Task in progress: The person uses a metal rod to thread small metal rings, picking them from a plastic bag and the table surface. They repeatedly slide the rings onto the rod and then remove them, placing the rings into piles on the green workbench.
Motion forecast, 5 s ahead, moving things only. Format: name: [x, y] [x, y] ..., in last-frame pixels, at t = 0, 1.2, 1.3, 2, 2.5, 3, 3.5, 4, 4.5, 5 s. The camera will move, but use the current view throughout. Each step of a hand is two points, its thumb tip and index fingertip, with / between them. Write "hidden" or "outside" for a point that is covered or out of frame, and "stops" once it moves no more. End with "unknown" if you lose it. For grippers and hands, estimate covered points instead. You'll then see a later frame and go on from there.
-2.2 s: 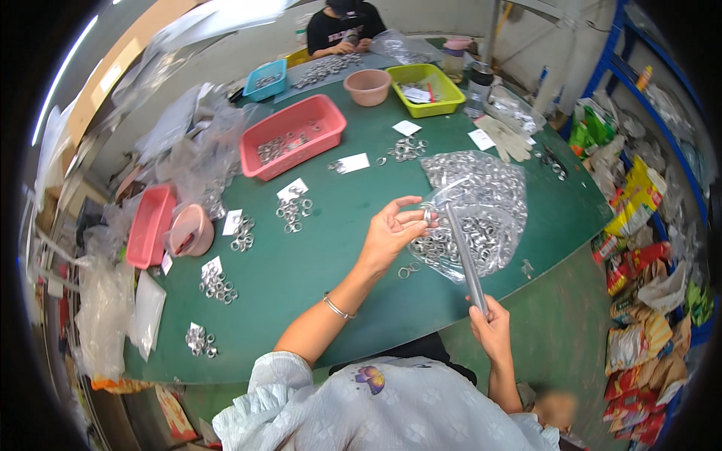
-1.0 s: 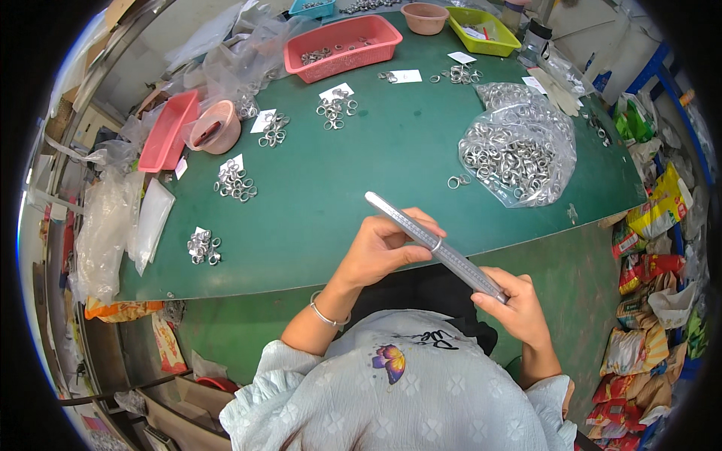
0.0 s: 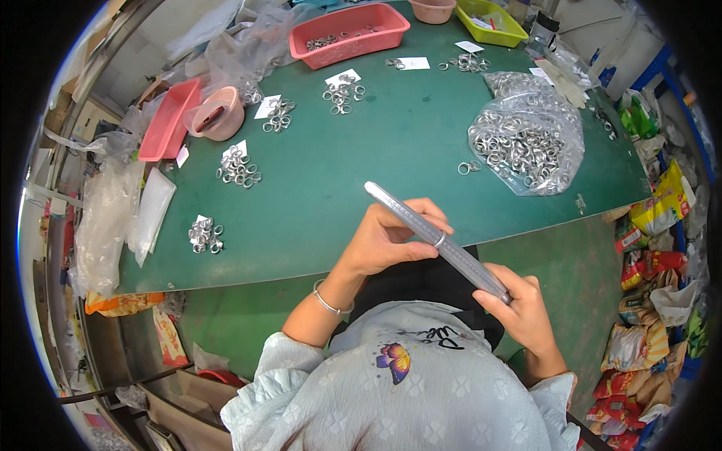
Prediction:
tapered metal ring-sizing rod: [440, 240] [449, 224] [453, 216] [460, 198] [430, 177] [423, 176] [421, 174] [430, 160] [424, 163] [429, 158]
silver metal ring: [440, 240] [381, 168] [386, 173] [378, 157] [423, 169] [419, 160] [421, 156] [429, 145] [424, 141] [422, 142]
left hand: [435, 257]/[445, 234] [366, 167]/[389, 166] [369, 167]/[392, 168] [362, 152]/[380, 151] [417, 176]/[427, 162] [419, 167]/[426, 158] [421, 164]/[429, 153] [428, 151]/[431, 140] [427, 153]/[430, 135] [420, 151]/[425, 137]
right hand: [474, 295]/[480, 271] [477, 276]/[472, 268] [483, 268]/[466, 273] [492, 228]/[468, 249] [468, 210]/[467, 202] [468, 206]/[469, 191] [467, 207]/[467, 191] [467, 197]/[470, 180] [464, 197]/[463, 178] [463, 194]/[463, 175]

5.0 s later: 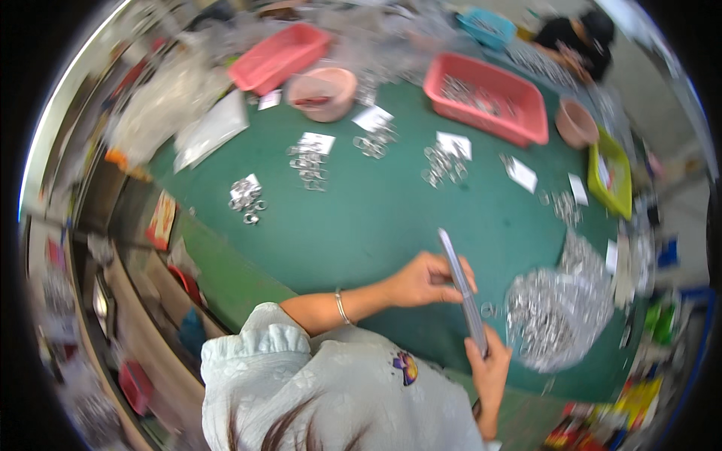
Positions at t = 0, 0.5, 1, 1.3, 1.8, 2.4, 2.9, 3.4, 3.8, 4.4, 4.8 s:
tapered metal ring-sizing rod: [465, 292] [459, 288] [462, 284] [441, 292] [387, 319] [399, 321] [408, 315] [422, 319] [530, 357] [478, 351] [456, 357]
silver metal ring: [466, 294] [455, 291] [451, 289] [427, 305] [375, 325] [270, 222] [283, 233] hidden hidden hidden hidden
silver metal ring: [499, 311] [499, 311] [499, 311] [499, 311] [499, 311] [499, 311] [499, 311] [499, 311] [499, 311] [484, 310] [448, 333]
left hand: [459, 301]/[472, 290] [451, 296]/[459, 285] [448, 296]/[457, 285] [420, 321]/[432, 296] [373, 328]/[382, 313] [275, 227]/[270, 214] [268, 227]/[287, 230] [270, 212]/[264, 198] [467, 313]/[483, 295] [478, 310]/[485, 299] [440, 338]/[456, 322]
right hand: [466, 340]/[478, 325] [462, 336]/[468, 328] [466, 334]/[472, 326] [450, 348]/[449, 337] [410, 363]/[421, 345] [412, 357]/[420, 348] [418, 356]/[423, 347] [426, 359]/[434, 349] [501, 385]/[503, 375] [466, 391]/[473, 379] [454, 397]/[468, 386]

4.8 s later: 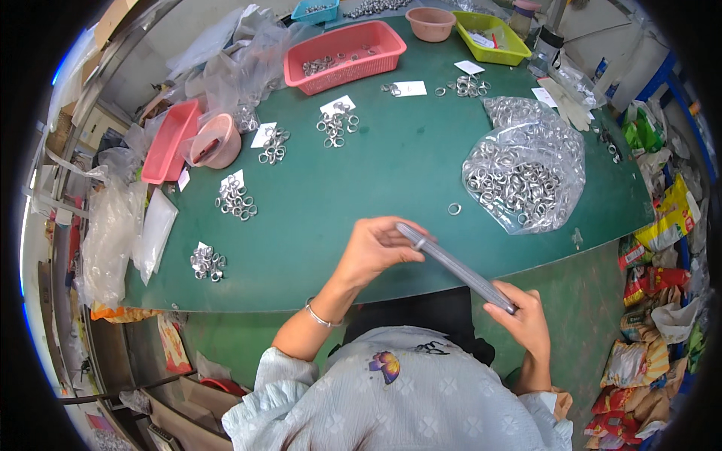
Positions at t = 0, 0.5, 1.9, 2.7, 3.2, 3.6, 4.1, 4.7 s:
tapered metal ring-sizing rod: [457, 267] [427, 262] [413, 249] [481, 215] [537, 217] [463, 255] [457, 258] [446, 267]
silver metal ring: [421, 242] [419, 256] [400, 245] hidden hidden hidden hidden hidden
silver metal ring: [453, 209] [453, 209] [453, 209] [453, 209] [458, 205] [419, 199] [433, 232] [433, 253]
left hand: [420, 255]/[424, 230] [414, 270]/[419, 247] [395, 257]/[405, 236] [346, 141]/[342, 126] [459, 216]/[463, 203] [416, 202]/[420, 189] [429, 240]/[430, 232] [425, 256]/[435, 242]
right hand: [485, 307]/[490, 287] [461, 305]/[465, 281] [445, 297]/[449, 272] [491, 265]/[488, 256] [528, 265]/[523, 256] [483, 302]/[485, 283] [478, 310]/[482, 291] [471, 318]/[477, 295]

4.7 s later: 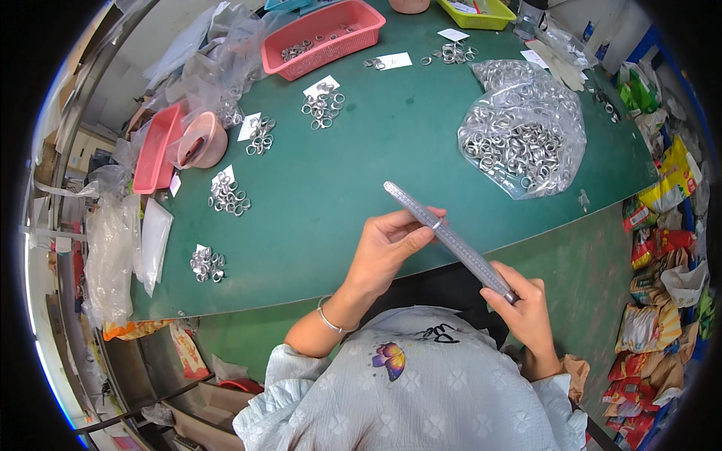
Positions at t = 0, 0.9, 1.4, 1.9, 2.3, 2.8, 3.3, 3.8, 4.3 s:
tapered metal ring-sizing rod: [452, 240] [440, 250] [439, 247] [436, 246] [438, 246] [436, 244] [451, 237] [457, 218] [470, 200]
silver metal ring: [437, 225] [416, 234] [417, 231] [424, 241] [428, 243] [424, 242] [361, 184] [373, 198] [325, 118]
left hand: [429, 230]/[437, 214] [418, 246]/[425, 224] [417, 241]/[422, 221] [425, 253]/[430, 230] [432, 259]/[434, 232] [430, 256]/[432, 232] [349, 188]/[367, 170] [370, 195]/[384, 192] [341, 128]/[338, 122]
right hand: [483, 292]/[488, 267] [477, 299]/[480, 270] [476, 297]/[480, 269] [472, 296]/[476, 268] [473, 295]/[477, 270] [473, 293]/[477, 265] [482, 288]/[485, 265] [487, 273]/[475, 264] [490, 250]/[481, 242]

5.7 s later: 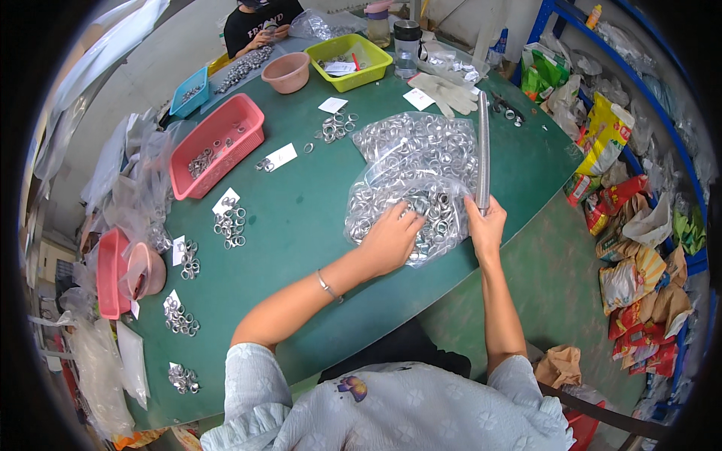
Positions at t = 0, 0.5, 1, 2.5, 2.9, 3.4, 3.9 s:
tapered metal ring-sizing rod: [484, 151] [483, 159] [496, 165] [489, 160] [493, 192] [372, 294] [351, 324]
silver metal ring: hidden hidden hidden hidden [386, 244] [299, 298] [276, 319]
handful of silver rings: [406, 210] [392, 250] [389, 269] [376, 272] stops
left hand: [413, 238]/[422, 221] [396, 271]/[410, 260] [429, 223]/[438, 202] [374, 284]/[375, 269] [381, 246]/[384, 241] [291, 299]/[297, 283] [280, 324]/[278, 307]
right hand: [467, 198]/[468, 205] [465, 203]/[465, 207] [467, 204]/[467, 208] [466, 201]/[467, 200] [477, 243]/[473, 237] [401, 338]/[398, 325] [384, 354]/[382, 337]

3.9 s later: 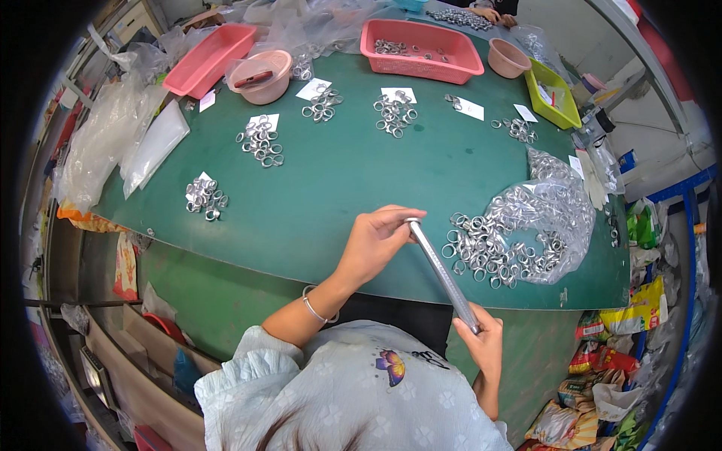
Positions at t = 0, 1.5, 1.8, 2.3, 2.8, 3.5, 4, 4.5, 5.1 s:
tapered metal ring-sizing rod: [444, 276] [431, 285] [429, 286] [430, 286] [426, 290] stops
silver metal ring: [412, 221] [438, 285] [436, 286] [434, 283] [433, 289] [434, 294] [431, 292] [430, 288] [428, 287]
left hand: [412, 227]/[424, 213] [431, 294]/[442, 279] [428, 297]/[440, 277] [427, 294]/[437, 277] [426, 300]/[436, 282] [426, 307]/[440, 287] [423, 305]/[436, 285] [421, 299]/[435, 281] [421, 295]/[432, 279]
right hand: [454, 320]/[461, 305] [453, 335]/[463, 313] stops

